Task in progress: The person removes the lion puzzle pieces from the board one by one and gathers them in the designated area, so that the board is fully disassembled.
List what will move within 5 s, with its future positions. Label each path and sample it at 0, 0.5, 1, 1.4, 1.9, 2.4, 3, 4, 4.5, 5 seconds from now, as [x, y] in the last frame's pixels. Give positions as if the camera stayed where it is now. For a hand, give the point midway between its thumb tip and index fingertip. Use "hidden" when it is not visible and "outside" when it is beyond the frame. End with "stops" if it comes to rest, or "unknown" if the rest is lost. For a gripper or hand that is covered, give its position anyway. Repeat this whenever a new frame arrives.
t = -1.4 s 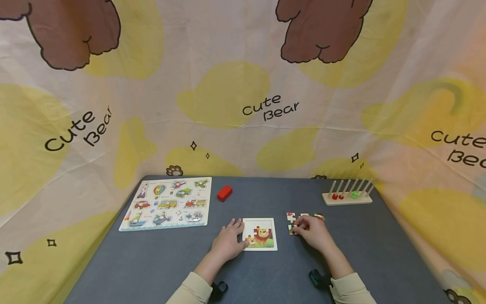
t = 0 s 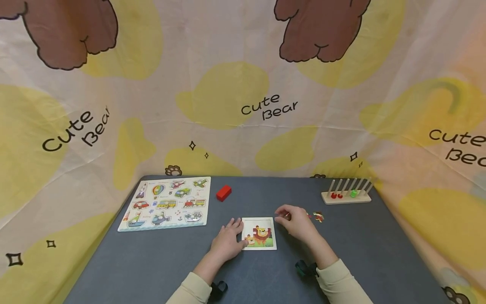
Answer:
red and orange lion mane puzzle piece: [259, 232] [259, 232] [258, 231] [258, 231] [257, 230] [258, 227] [267, 224] [288, 222] [298, 225] [305, 228]
right hand: [273, 218] [258, 226] [253, 233] [253, 233] [251, 230] [253, 227] [262, 224] [283, 221] [296, 223] [303, 224]

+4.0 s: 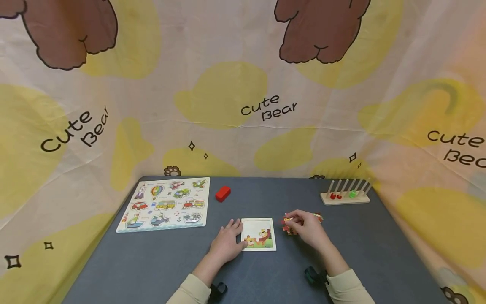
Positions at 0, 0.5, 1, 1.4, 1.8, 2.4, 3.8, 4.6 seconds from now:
red and orange lion mane puzzle piece: [288, 223] [298, 225] [305, 228] stops
right hand: [283, 222] [296, 224] [302, 225] [304, 226] [305, 227] [298, 216] [266, 229] [264, 235]

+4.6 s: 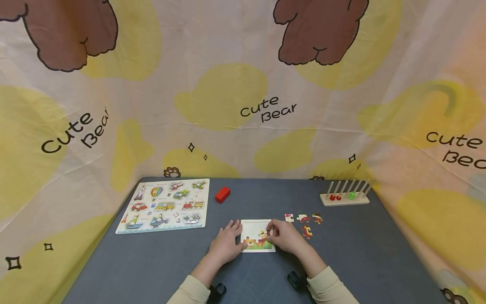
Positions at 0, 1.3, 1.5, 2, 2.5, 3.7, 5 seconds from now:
lion face puzzle piece: [265, 235] [269, 231] [274, 229] [290, 225] [303, 223] [319, 229] hidden
right hand: [263, 236] [267, 228] [272, 227] [289, 223] [301, 222] [320, 228] [292, 223]

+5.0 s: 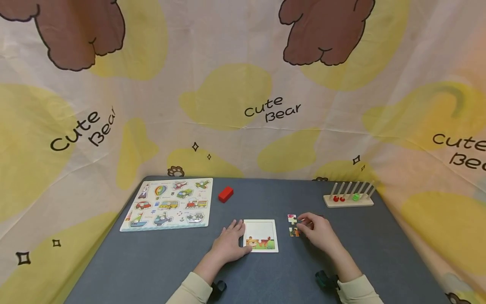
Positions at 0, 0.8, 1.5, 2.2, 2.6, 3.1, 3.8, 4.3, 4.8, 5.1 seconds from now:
orange and green corner puzzle piece with cub body: [251, 243] [251, 243] [251, 243] [251, 244] [251, 242] [251, 242] [264, 235] [282, 236] [293, 242] [296, 246]
right hand: [296, 224] [272, 229] [254, 235] [249, 243] [248, 242] [247, 241] [260, 230] [278, 232] [289, 238] [292, 243]

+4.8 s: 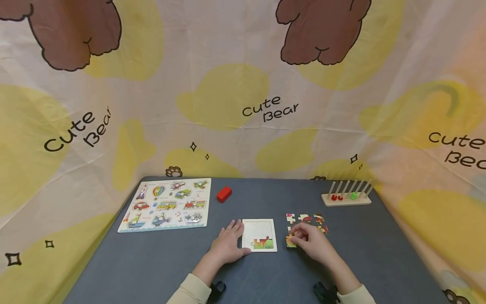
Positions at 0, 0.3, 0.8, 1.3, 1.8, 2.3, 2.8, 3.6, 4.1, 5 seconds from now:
green and orange puzzle piece with lion legs: [259, 244] [259, 244] [259, 244] [259, 244] [259, 244] [259, 244] [258, 245] [258, 244] [258, 240] [283, 234]
right hand: [288, 238] [291, 242] [292, 240] [286, 231] [274, 230] [262, 235] [255, 240] [256, 244] [256, 238] [281, 232]

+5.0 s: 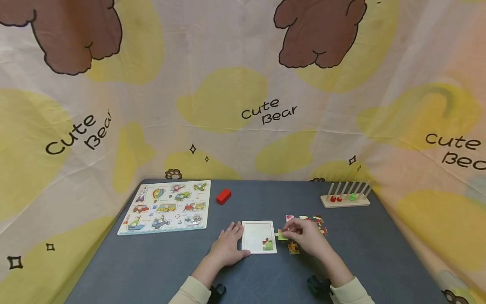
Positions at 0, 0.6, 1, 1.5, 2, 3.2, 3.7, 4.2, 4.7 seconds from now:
green and orange puzzle piece with lion legs: [283, 236] [295, 238] [305, 246] [310, 248] stops
right hand: [280, 234] [294, 237] [304, 243] [308, 246] [307, 238] [277, 236] [266, 240] [263, 246] [263, 244]

